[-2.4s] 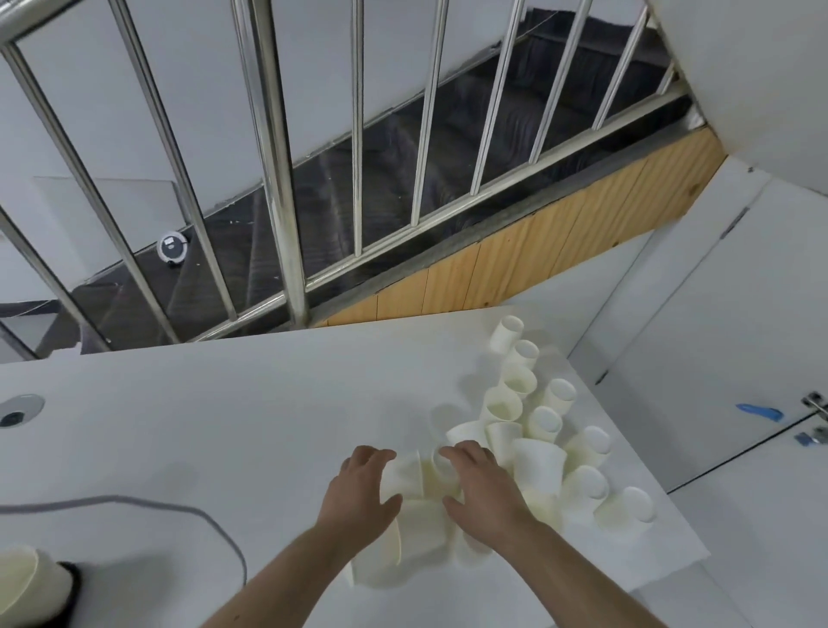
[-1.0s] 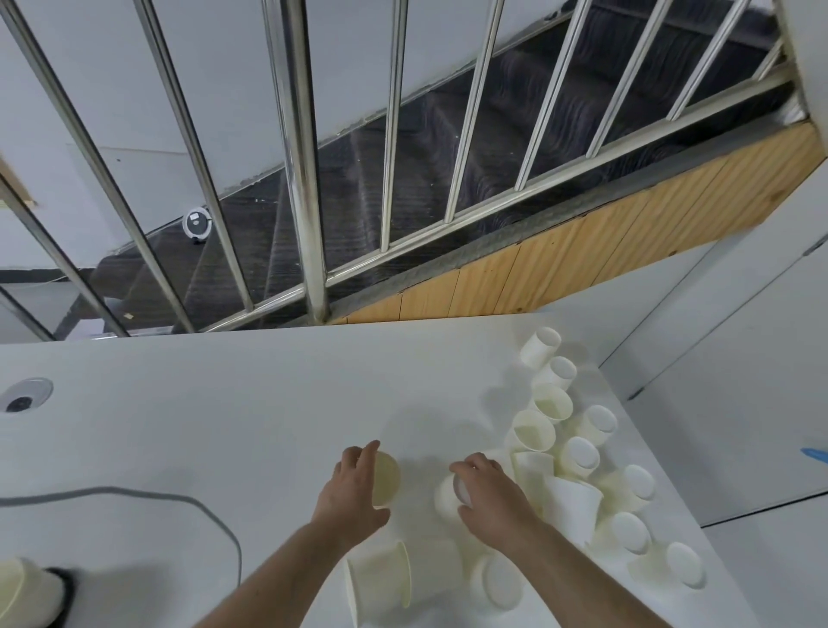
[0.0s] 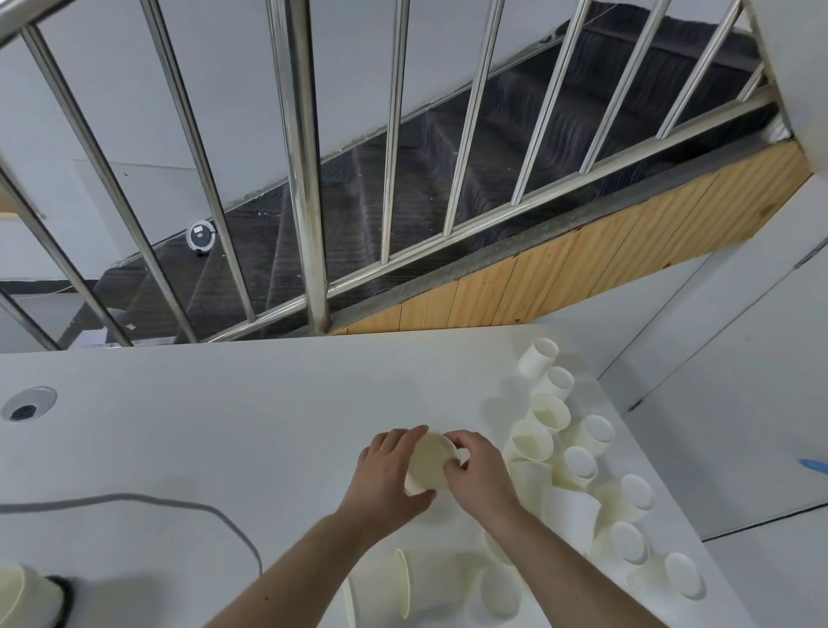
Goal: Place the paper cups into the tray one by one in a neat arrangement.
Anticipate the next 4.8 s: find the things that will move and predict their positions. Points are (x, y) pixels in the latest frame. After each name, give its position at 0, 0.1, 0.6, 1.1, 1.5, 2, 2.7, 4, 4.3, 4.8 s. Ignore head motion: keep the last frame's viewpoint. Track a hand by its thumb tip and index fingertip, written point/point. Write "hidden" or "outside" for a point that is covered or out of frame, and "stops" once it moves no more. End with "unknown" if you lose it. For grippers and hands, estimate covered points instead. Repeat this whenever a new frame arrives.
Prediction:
white paper cup: (402, 488) (404, 488) (385, 486) (375, 486) (355, 505) outside outside outside outside outside
white paper cup: (431, 464) (436, 466) (435, 487) (418, 488) (414, 494) (344, 601) outside outside outside outside
left hand: (435, 486)/(424, 421) (424, 488)/(410, 422) (384, 506)/(389, 447) (377, 502)/(381, 442) (365, 521)/(362, 452) outside/(254, 565) outside outside outside outside
right hand: (451, 459)/(440, 439) (459, 465)/(446, 446) (448, 477)/(449, 453) (419, 504)/(405, 453) (405, 513)/(394, 451) outside/(311, 570) outside outside outside outside

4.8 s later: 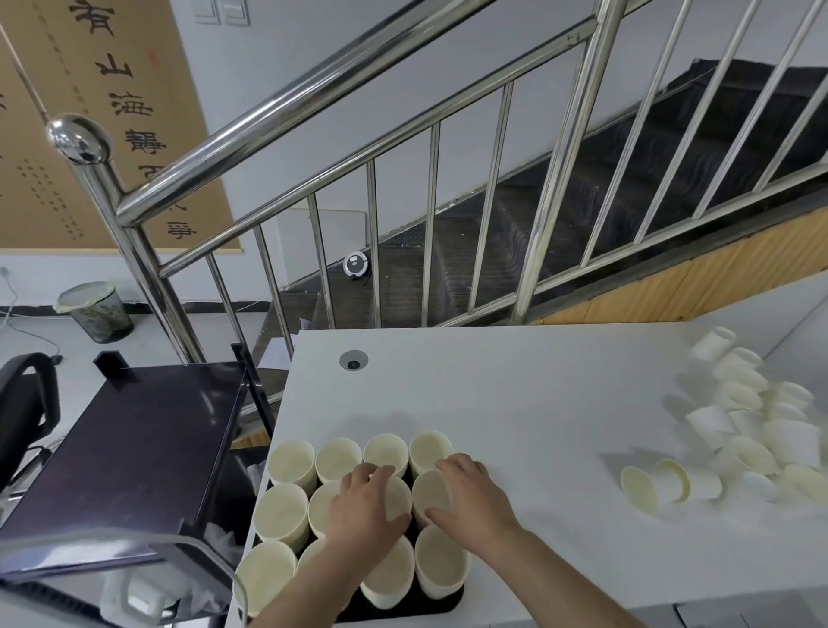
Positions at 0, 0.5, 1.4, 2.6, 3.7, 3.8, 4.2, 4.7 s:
white paper cup: (648, 488) (648, 488) (656, 484) (637, 437) (622, 446) (626, 444) (637, 450) (611, 507)
white paper cup: (692, 483) (692, 483) (687, 481) (656, 451) (652, 453) (653, 452) (670, 450) (651, 505)
left hand: (411, 507)/(394, 457) (553, 516)/(536, 462) (687, 489)/(659, 443) (664, 444)/(639, 408) (641, 449)/(626, 411) (643, 446)/(628, 408) (655, 456)/(639, 413) (632, 526)/(610, 461)
right hand: (427, 501)/(435, 459) (574, 507)/(563, 457) (721, 488)/(694, 440) (687, 456)/(664, 413) (668, 451)/(647, 416) (669, 450)/(648, 415) (688, 454)/(665, 411) (678, 522)/(646, 463)

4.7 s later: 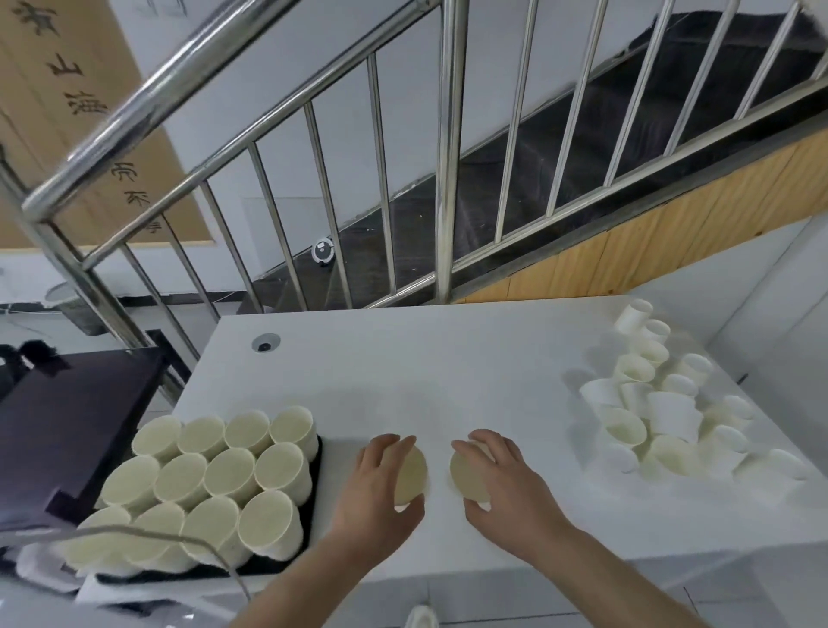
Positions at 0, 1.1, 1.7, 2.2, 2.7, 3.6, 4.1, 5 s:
white paper cup: (408, 475) (15, 458) (62, 467) (81, 472) (108, 473) (172, 474) stops
white paper cup: (468, 474) (156, 467) (158, 476) (171, 480) (180, 480) stops
left hand: (420, 492)/(414, 431) (81, 489)/(105, 428) (114, 494)/(144, 438) (127, 494)/(156, 449) (153, 474)/(182, 434) (446, 507)/(462, 457) (539, 427)/(546, 392) (632, 415)/(626, 383)
right hand: (469, 489)/(451, 433) (130, 488)/(128, 431) (142, 488)/(143, 439) (153, 490)/(160, 448) (166, 482)/(171, 434) (487, 522)/(483, 458) (594, 460)/(585, 413) (666, 397)/(664, 377)

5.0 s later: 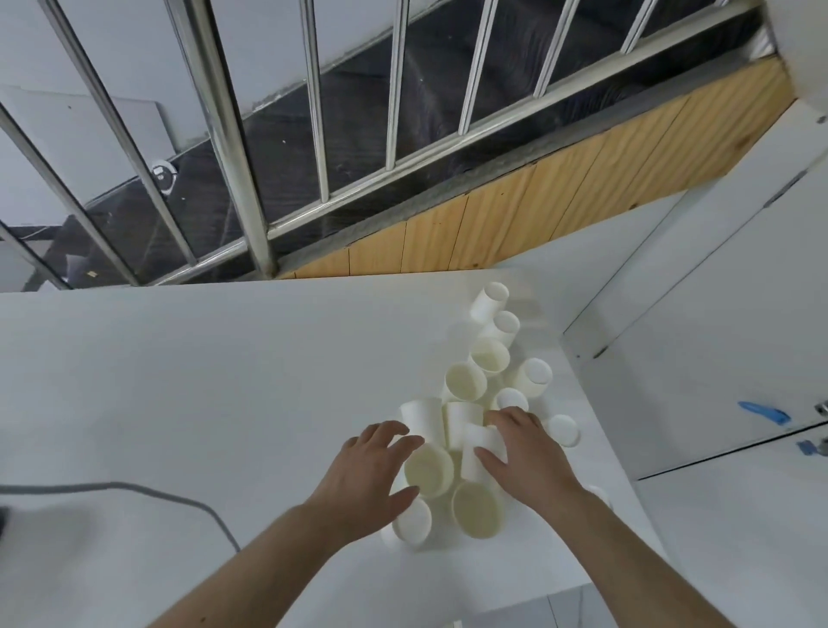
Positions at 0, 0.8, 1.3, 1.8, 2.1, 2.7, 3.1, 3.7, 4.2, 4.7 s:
white paper cup: (483, 453) (460, 424) (464, 442) (489, 437) (488, 436) (423, 468) (343, 530) outside outside outside
white paper cup: (428, 470) (428, 470) (434, 471) (440, 471) (428, 454) (355, 463) (265, 536) outside outside outside
left hand: (419, 481)/(426, 429) (468, 469)/(454, 408) (464, 472)/(453, 422) (442, 491)/(445, 435) (433, 472)/(433, 414) (351, 489)/(358, 425) (257, 573)/(262, 492) outside outside outside
right hand: (476, 441)/(484, 406) (468, 444)/(467, 446) (448, 450)/(447, 394) (470, 444)/(474, 394) (469, 444)/(473, 393) (401, 475)/(412, 419) (314, 546)/(327, 476) outside outside outside

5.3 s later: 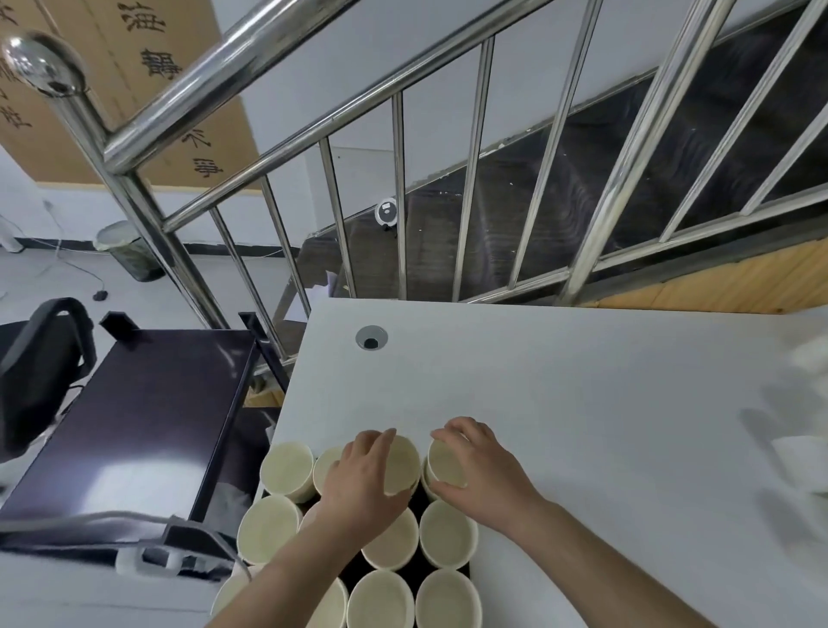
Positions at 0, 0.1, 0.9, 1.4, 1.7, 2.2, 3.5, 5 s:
left hand: (416, 478)/(394, 416) (419, 481)/(394, 418) (413, 476)/(402, 423) (456, 537)/(456, 474) (530, 579)/(525, 501) outside/(790, 554) outside/(793, 421) (827, 477)/(811, 444)
right hand: (434, 475)/(430, 425) (431, 478)/(430, 426) (441, 470)/(445, 430) (496, 535)/(508, 479) (585, 571)/(597, 503) outside outside outside

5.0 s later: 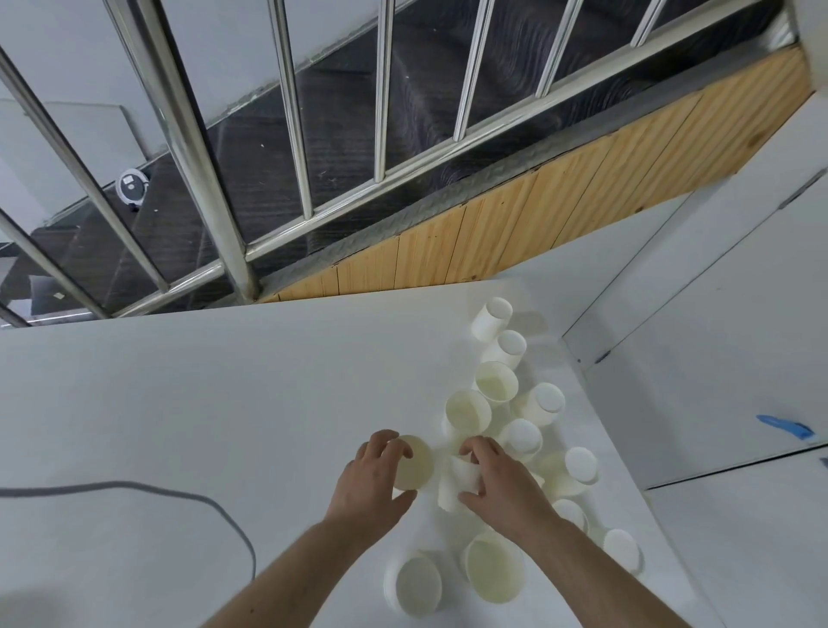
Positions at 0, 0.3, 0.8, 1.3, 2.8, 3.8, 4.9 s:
white paper cup: (410, 462) (403, 469) (403, 473) (387, 469) outside outside outside
white paper cup: (459, 482) (452, 465) (458, 460) (450, 462) outside outside outside
left hand: (414, 485)/(409, 448) (407, 494)/(402, 445) (408, 495)/(408, 436) (391, 488)/(391, 430) outside outside outside
right hand: (460, 489)/(461, 453) (463, 489)/(464, 492) (441, 488)/(457, 433) (430, 470)/(432, 421) outside outside outside

